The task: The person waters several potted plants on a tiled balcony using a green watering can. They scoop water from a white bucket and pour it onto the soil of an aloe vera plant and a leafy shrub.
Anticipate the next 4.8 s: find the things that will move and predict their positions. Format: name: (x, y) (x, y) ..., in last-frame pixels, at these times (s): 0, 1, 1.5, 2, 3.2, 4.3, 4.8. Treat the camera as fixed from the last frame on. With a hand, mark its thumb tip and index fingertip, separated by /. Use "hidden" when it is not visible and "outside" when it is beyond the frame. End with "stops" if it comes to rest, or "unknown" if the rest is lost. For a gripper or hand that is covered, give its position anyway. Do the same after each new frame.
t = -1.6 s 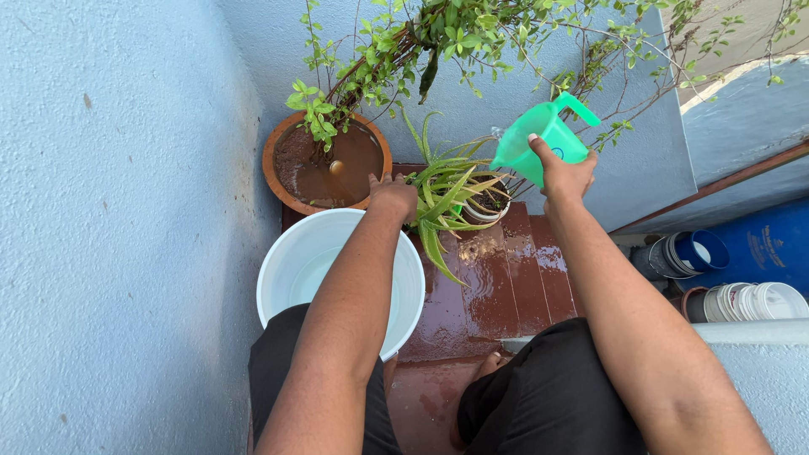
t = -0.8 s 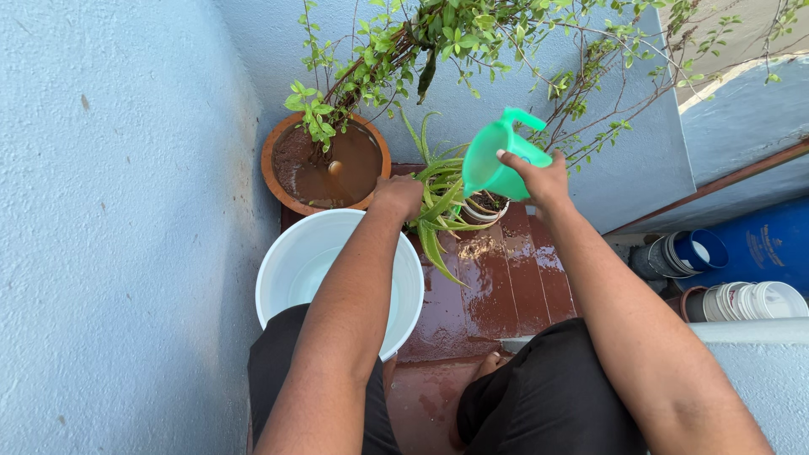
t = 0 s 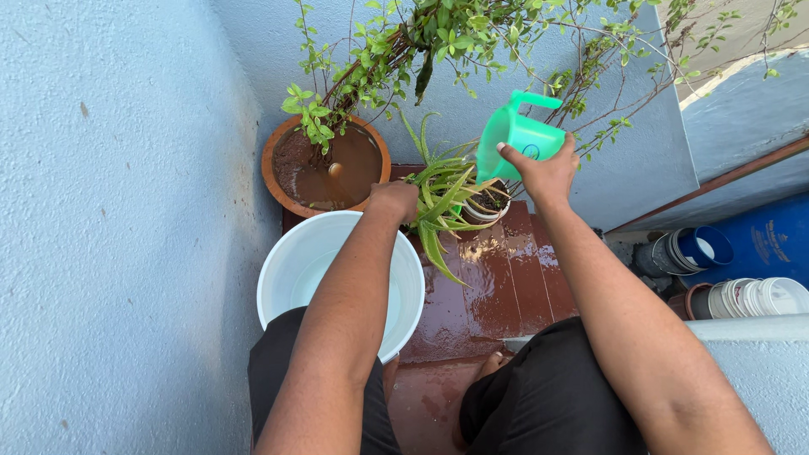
green plastic mug with handle and spout: (518, 144) (509, 124) (477, 130) (522, 244) (438, 166) (468, 221) (364, 268)
left hand: (406, 215)/(405, 207) (465, 179)/(462, 113) (448, 145)/(436, 132) (441, 171)/(420, 158) (386, 148)/(378, 115) (375, 145)/(374, 122) (340, 210)/(331, 209)
right hand: (502, 151)/(573, 134) (545, 127)/(530, 141) (495, 168)/(562, 115) (514, 228)/(534, 230) (469, 185)/(476, 186) (471, 219)/(478, 200) (384, 295)/(367, 277)

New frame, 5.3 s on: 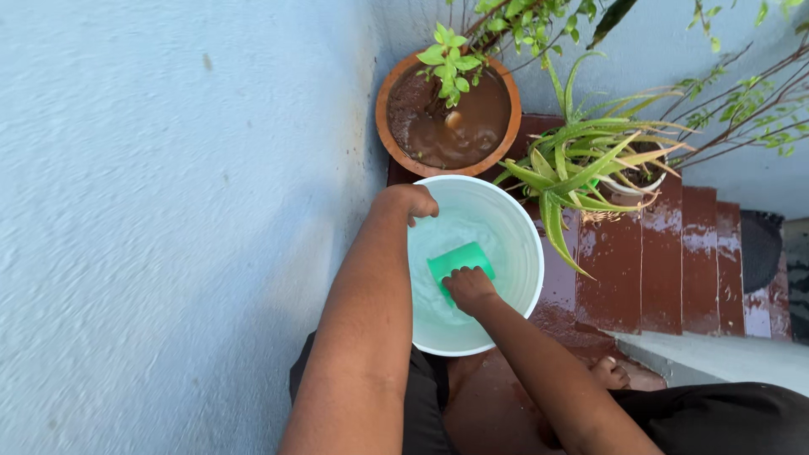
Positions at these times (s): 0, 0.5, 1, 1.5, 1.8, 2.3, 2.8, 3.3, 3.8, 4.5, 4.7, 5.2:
green plastic mug with handle and spout: (459, 269) (453, 305) (480, 244) (682, 198) (738, 195) (713, 189) (708, 182) (756, 171) (803, 170) (797, 165) (782, 166) (757, 168)
left hand: (433, 215)/(425, 209) (466, 208)/(458, 197) (523, 186)/(514, 168) (704, 155)/(609, 108) (732, 269)/(713, 126) (714, 251)/(708, 144) (747, 226)/(693, 136) (807, 236)/(747, 132) (706, 188)/(663, 128) (607, 144)/(600, 143) stops
right hand: (458, 295)/(456, 290) (433, 297)/(452, 280) (496, 242)/(493, 240) (733, 214)/(734, 228) (756, 227)/(756, 234) (772, 214)/(732, 232) (692, 236)/(676, 211) (689, 224)/(783, 176) (740, 207)/outside (742, 187)/outside (729, 191)/outside (708, 195)/outside

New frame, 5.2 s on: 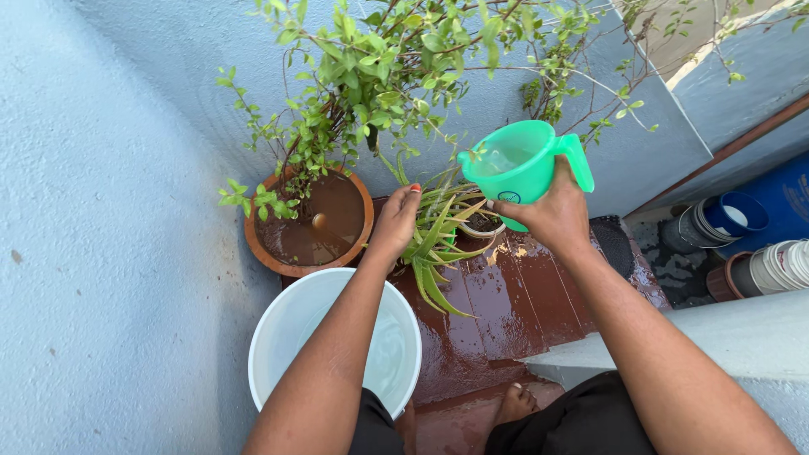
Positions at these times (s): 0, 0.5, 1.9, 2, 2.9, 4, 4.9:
green plastic mug with handle and spout: (516, 173) (519, 174) (508, 180) (501, 181) (443, 189) (554, 257) (565, 226)
left hand: (416, 190)/(415, 186) (416, 188)/(413, 186) (439, 199)/(417, 177) (447, 205)/(413, 166) (422, 217)/(422, 204) (515, 270)/(521, 256) (451, 194)/(465, 197)
right hand: (493, 205)/(547, 152) (496, 205)/(556, 153) (489, 206)/(543, 156) (483, 210)/(529, 157) (491, 225)/(504, 215) (590, 258)/(584, 269) (596, 230)/(598, 242)

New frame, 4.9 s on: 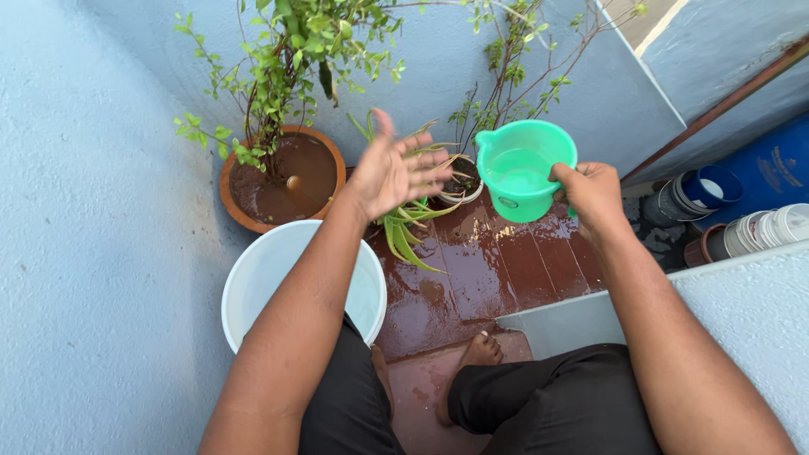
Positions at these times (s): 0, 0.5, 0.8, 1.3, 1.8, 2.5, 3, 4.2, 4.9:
green plastic mug with handle and spout: (525, 169) (529, 181) (510, 183) (477, 176) (452, 169) (423, 165) (468, 159) (427, 155) (408, 162)
left hand: (411, 132)/(430, 142) (457, 173)/(417, 142) (481, 168)/(439, 160) (453, 191)/(439, 162) (426, 179)/(418, 159) (397, 172)/(391, 154) (387, 161)/(375, 152) (345, 168)/(345, 168) (359, 187)/(360, 180)
right hand: (553, 172)/(555, 182) (555, 179)/(562, 191) (537, 185)/(539, 192) (519, 171)/(523, 184) (512, 164)/(520, 173) (454, 168)/(460, 175) (486, 152)/(493, 155) (440, 151)/(451, 154) (417, 157)/(430, 159)

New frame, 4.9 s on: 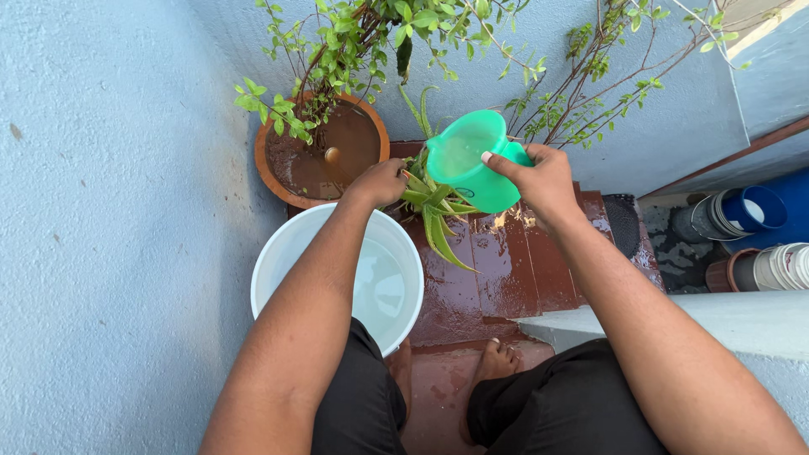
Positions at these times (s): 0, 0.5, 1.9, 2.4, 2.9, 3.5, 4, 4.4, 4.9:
green plastic mug with handle and spout: (475, 162) (500, 150) (518, 154) stops
right hand: (489, 159)/(499, 161) (513, 144)/(523, 149) (532, 143)/(538, 149) (534, 142)/(541, 149) (540, 138)/(557, 141) (541, 139)/(557, 139) (553, 138)/(567, 143) (551, 138)/(566, 143) (547, 141)/(561, 146)

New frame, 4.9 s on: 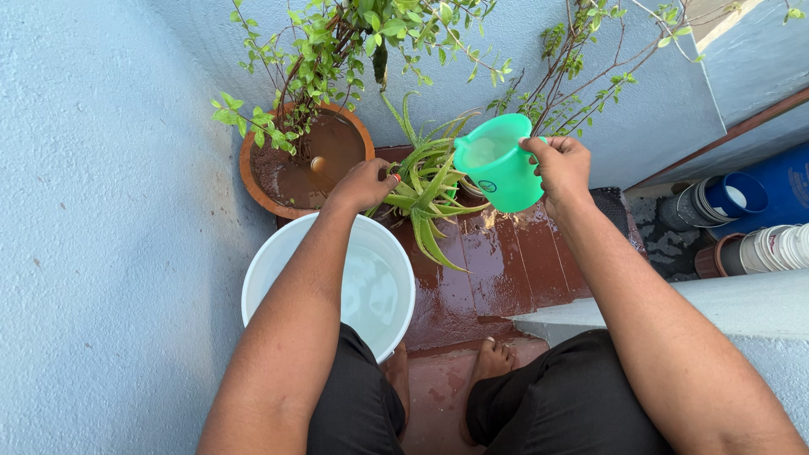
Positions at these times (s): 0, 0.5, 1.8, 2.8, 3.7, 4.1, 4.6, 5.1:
green plastic mug with handle and spout: (501, 162) (501, 161) (495, 165) (487, 169) (483, 172) (482, 172) (482, 173) (484, 160)
right hand: (523, 143)/(538, 147) (523, 142)/(537, 146) (518, 146)/(531, 148) (512, 150)/(525, 152) (508, 153)/(521, 154) (508, 153)/(519, 155) (505, 152)/(518, 154) (514, 142)/(519, 140)

